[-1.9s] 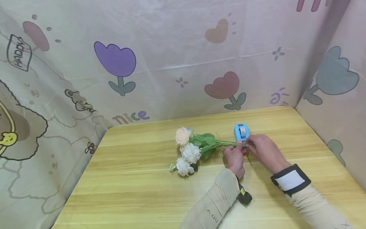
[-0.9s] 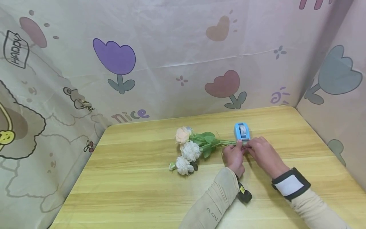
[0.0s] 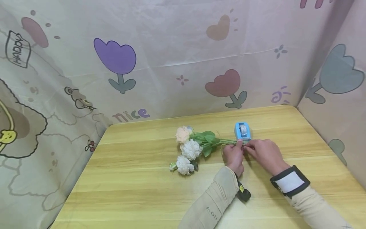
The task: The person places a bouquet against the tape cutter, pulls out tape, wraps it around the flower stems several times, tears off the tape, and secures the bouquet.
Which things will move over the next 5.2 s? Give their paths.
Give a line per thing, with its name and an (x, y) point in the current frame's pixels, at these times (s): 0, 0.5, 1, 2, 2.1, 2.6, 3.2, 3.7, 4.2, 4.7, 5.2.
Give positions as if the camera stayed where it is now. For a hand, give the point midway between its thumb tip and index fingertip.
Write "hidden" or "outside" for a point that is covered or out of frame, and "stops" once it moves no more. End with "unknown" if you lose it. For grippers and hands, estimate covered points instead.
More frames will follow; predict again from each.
right hand: (244, 149) (244, 148) (245, 145) (244, 144) (245, 145) (252, 145) (246, 146) (246, 146) (246, 147) (250, 147) (251, 149)

